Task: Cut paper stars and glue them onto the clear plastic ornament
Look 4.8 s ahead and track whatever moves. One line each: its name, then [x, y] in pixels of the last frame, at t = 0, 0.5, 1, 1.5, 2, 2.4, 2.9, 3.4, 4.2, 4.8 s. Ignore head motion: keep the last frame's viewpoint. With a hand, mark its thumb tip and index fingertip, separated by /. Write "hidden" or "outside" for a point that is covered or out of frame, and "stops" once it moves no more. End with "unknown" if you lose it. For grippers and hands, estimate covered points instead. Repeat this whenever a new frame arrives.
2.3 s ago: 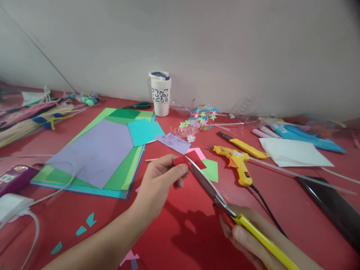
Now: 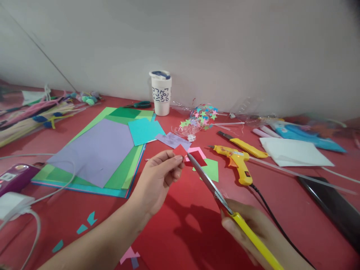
red paper piece: [190, 156] [183, 156] [182, 157] [181, 157] [184, 155] [186, 154] [186, 154] [186, 154] [186, 155] [187, 157]
left hand: [183, 156]/[177, 164] [186, 158]/[182, 164] [187, 160]/[180, 166] [186, 160]/[181, 167] [188, 159]/[182, 169] [183, 157]/[182, 165] [183, 157]/[182, 164] [184, 159]/[181, 164] [184, 159]/[181, 167] [186, 160]/[183, 168]
right hand: [216, 212]/[233, 230] [225, 225]/[240, 234] [230, 224]/[245, 237] [230, 223]/[244, 240] [228, 219]/[239, 241] [226, 224]/[239, 243] [227, 225]/[243, 240] [227, 223]/[245, 236] [226, 226]/[243, 241] [225, 225]/[245, 234]

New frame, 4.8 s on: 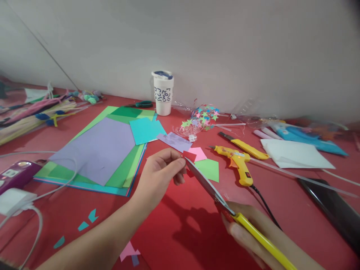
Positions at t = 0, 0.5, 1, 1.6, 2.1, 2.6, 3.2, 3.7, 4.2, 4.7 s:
red paper piece: [189, 157] [188, 155] [194, 160] [194, 160] [199, 164] [198, 163] [199, 163] [199, 162] [201, 164] [195, 178]
right hand: [226, 224]/[246, 234] [230, 220]/[241, 235] [229, 224]/[241, 235] [222, 215]/[241, 229] [229, 220]/[234, 236] [228, 222]/[237, 236] [228, 222]/[238, 238] [222, 215]/[243, 231] [220, 214]/[240, 231] [219, 211]/[237, 226]

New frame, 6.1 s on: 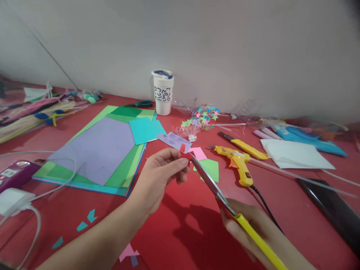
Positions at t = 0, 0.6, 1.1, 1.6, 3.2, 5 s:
right hand: [227, 222]/[234, 234] [227, 222]/[237, 237] [229, 220]/[240, 240] [234, 224]/[237, 241] [227, 221]/[240, 236] [229, 225]/[242, 244]

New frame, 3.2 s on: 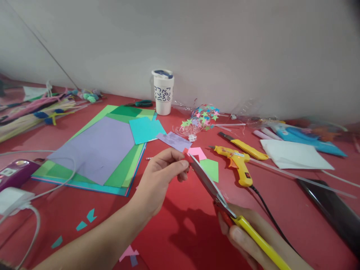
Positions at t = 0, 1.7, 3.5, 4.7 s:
right hand: [226, 221]/[239, 236] [229, 225]/[241, 244] [228, 226]/[240, 240] [225, 227]/[233, 245]

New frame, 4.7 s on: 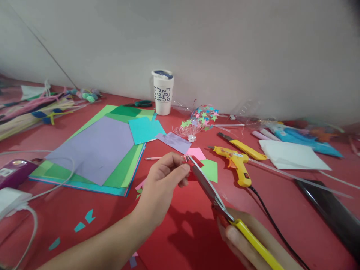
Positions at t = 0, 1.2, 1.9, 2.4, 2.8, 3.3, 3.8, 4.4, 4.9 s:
yellow-handled scissors: [231, 218] [229, 220] [237, 208] [242, 200] [262, 187] [244, 181] [243, 184] [232, 184] [233, 185]
red paper piece: [193, 178] [193, 178] [193, 178] [193, 178] [193, 178] [193, 178] [193, 178] [195, 186] [196, 192]
small red paper cutout: [187, 161] [189, 162] [190, 165] [222, 216] [192, 172] hidden hidden hidden hidden
left hand: [189, 166]/[187, 171] [190, 165]/[186, 174] [192, 168]/[189, 175] [226, 220]/[219, 220] [192, 175]/[186, 180] [170, 163]/[172, 169] [181, 178]/[186, 178] [191, 184]/[193, 185] [192, 184]/[190, 179]

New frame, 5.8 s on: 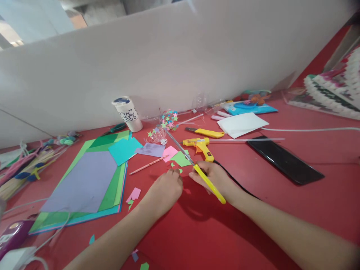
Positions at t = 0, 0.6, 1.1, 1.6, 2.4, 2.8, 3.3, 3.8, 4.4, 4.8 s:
red paper piece: hidden hidden hidden hidden hidden [183, 178] [184, 177] [185, 171] [184, 173] [184, 174]
left hand: [177, 183]/[178, 184] [182, 190]/[184, 190] [175, 194]/[183, 197] [177, 193]/[182, 195] unknown

